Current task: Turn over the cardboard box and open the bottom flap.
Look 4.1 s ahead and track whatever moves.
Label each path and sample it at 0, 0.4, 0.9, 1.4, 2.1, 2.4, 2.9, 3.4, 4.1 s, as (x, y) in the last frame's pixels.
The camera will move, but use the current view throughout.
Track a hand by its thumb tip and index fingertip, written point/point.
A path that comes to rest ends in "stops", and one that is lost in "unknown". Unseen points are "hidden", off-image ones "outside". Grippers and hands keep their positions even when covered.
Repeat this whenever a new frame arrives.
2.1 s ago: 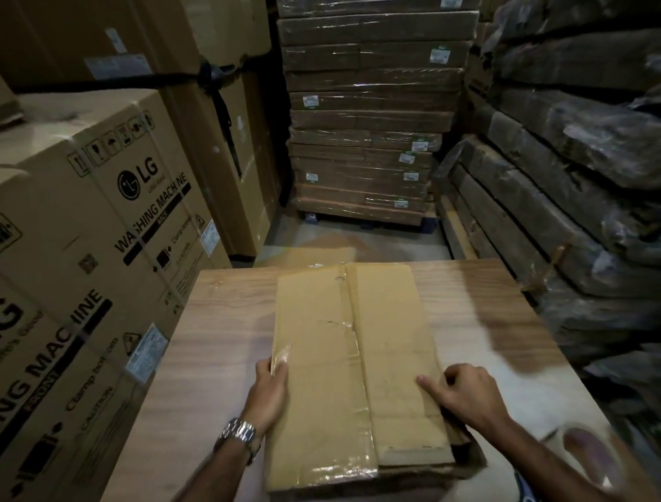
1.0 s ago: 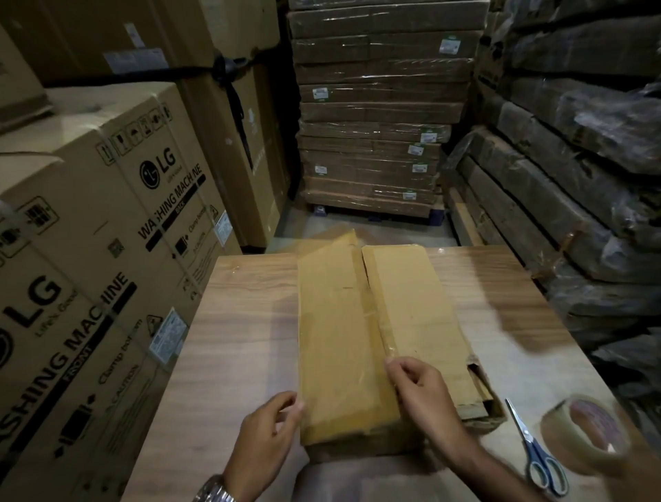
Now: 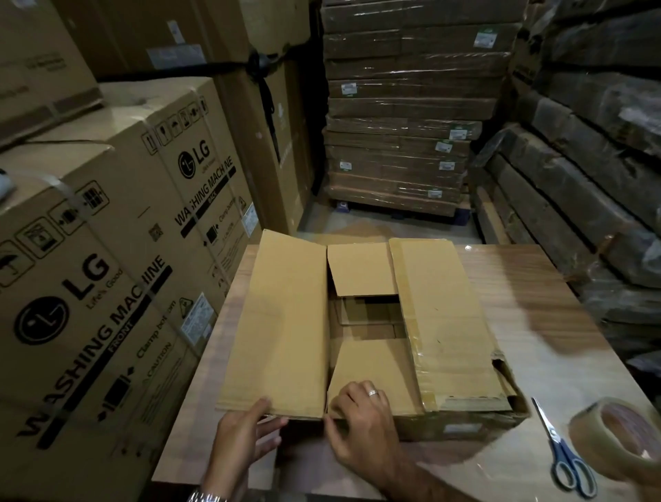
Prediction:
left hand: (268, 400)/(272, 402) (267, 402)/(271, 407) (267, 403)/(269, 404) (267, 403)/(269, 404) (267, 403)/(269, 405) (268, 403)/(270, 407) (266, 403)/(269, 407) (304, 384)/(298, 389) (395, 418)/(388, 366)
right hand: (324, 420)/(335, 416) (324, 430)/(337, 420) (324, 424)/(337, 418) (324, 421)/(337, 419) (324, 426)/(338, 418) (320, 429)/(338, 419) (325, 431)/(336, 419) (406, 390)/(416, 391) (564, 345)/(575, 336)

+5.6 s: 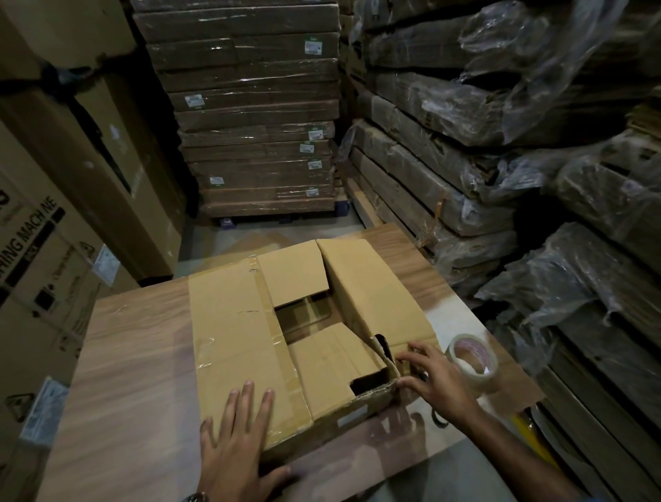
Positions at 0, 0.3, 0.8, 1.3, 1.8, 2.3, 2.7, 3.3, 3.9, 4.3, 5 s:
brown cardboard box: (289, 342) (289, 342) (289, 343) (289, 345) (290, 345) (289, 345) (287, 348) (279, 355) stops
left hand: (296, 446)/(262, 395) (297, 448)/(263, 396) (300, 444)/(265, 409) (300, 446)/(263, 390) (298, 448)/(263, 399) (287, 469)/(261, 403) (276, 427)/(251, 375) (162, 443)/(108, 414) (186, 436)/(201, 407) (208, 461)/(195, 481) (207, 433)/(190, 465)
right hand: (397, 379)/(395, 357) (393, 384)/(396, 358) (403, 365)/(403, 354) (398, 375)/(403, 366) (404, 372)/(405, 370) (409, 370)/(406, 362) (376, 369)/(372, 362) (336, 386)/(345, 374) (348, 396)/(361, 378) (364, 399)/(379, 394) (365, 421)/(371, 422)

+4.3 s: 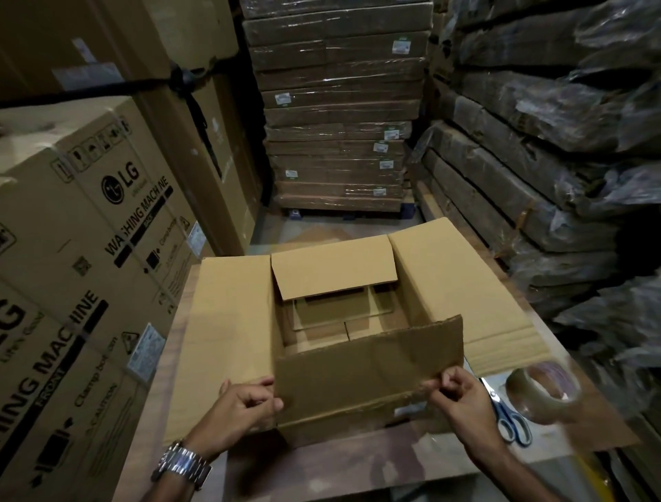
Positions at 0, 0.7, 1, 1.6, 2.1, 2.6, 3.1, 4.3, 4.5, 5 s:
left hand: (287, 409)/(272, 425) (284, 387)/(266, 411) (284, 389)/(270, 409) (281, 408)/(272, 416) (285, 405)/(270, 417) (287, 404)/(271, 415) (286, 407)/(271, 416) (288, 409)/(271, 419) (291, 412)/(267, 419) (284, 413)/(268, 418)
right hand: (428, 392)/(445, 390) (426, 414)/(433, 415) (381, 424)/(388, 426) (272, 448)/(301, 433) (275, 456)/(307, 442) (275, 441)/(302, 429) (267, 429)/(293, 417) (394, 389)/(404, 400) (442, 397)/(438, 381) (426, 403)/(412, 369)

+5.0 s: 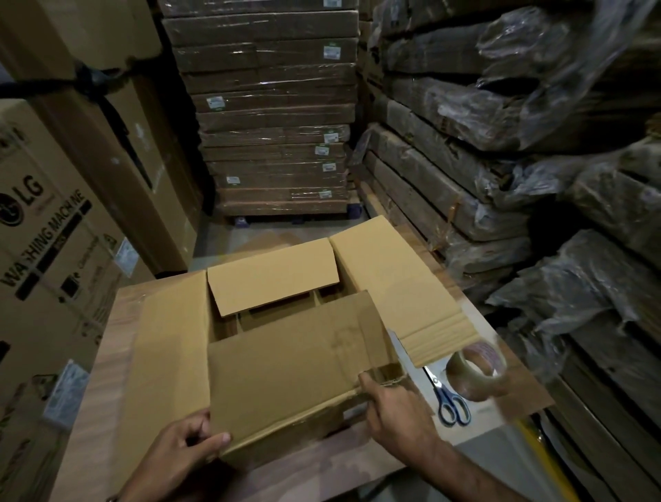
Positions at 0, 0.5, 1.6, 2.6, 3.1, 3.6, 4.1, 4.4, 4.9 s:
left hand: (227, 439)/(207, 449) (228, 441)/(206, 450) (225, 444)/(202, 452) (237, 435)/(226, 436) (201, 418)/(172, 383) (137, 432)/(109, 420) (288, 416)/(276, 379) (301, 434)/(288, 392) (298, 440)/(288, 401)
right hand: (371, 402)/(356, 370) (404, 394)/(392, 361) (408, 376)/(400, 372) (423, 376)/(412, 365) (457, 339)/(463, 355) (466, 337)/(464, 345) (466, 334)/(466, 343) (460, 344)/(463, 351) (463, 343)/(467, 352)

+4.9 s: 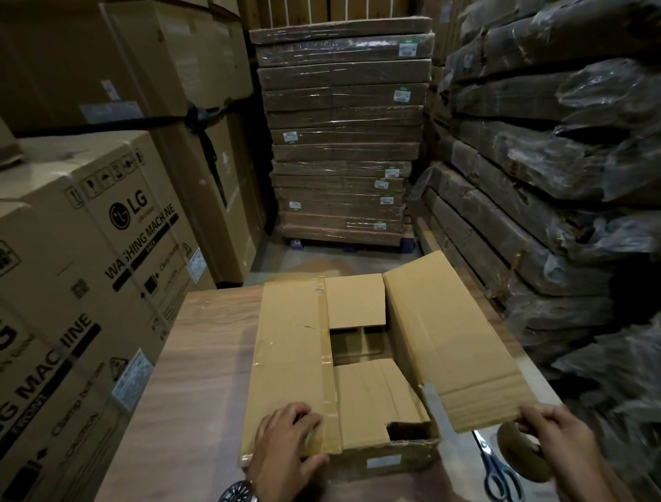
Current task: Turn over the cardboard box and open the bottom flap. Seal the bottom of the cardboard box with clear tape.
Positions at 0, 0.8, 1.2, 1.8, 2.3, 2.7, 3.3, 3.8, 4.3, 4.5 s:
roll of clear tape: (529, 449) (529, 449) (529, 449) (538, 438) (445, 353) (359, 341) (334, 314) (333, 336) (331, 355) (333, 354)
left hand: (330, 473)/(324, 430) (325, 467)/(326, 410) (324, 477)/(319, 417) unknown
right hand: (520, 408)/(524, 419) (349, 444)/(346, 423) (349, 445)/(352, 426) (550, 448)/(531, 437) (444, 397)/(446, 379) (394, 392)/(387, 365) (371, 353)/(364, 331) (360, 380)/(355, 343) (379, 360)/(360, 331) (390, 354)/(362, 327)

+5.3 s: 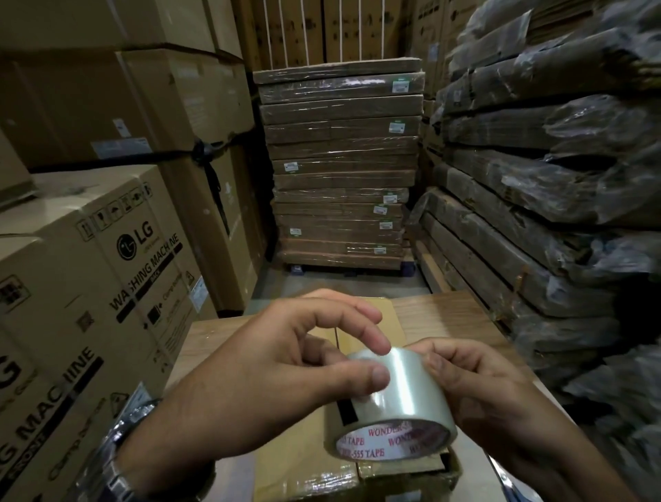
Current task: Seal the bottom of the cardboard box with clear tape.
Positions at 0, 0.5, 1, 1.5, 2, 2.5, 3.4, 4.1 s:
roll of clear tape: (390, 407) (392, 412) (399, 423) (371, 378) (374, 391) (375, 394) (367, 396) (371, 399)
left hand: (392, 386)/(393, 362) (376, 374)/(395, 353) (411, 363)/(407, 365) (374, 316)/(374, 322) (364, 298)/(362, 304) (353, 282)/(356, 293) (343, 285)/(348, 264) (328, 280)/(314, 245)
right hand: (422, 361)/(384, 372) (424, 368)/(387, 374) (406, 347)/(390, 371) (408, 438)/(390, 360) (376, 396)/(350, 368) (370, 363)/(371, 386) (357, 343)/(377, 392) (363, 348)/(384, 394)

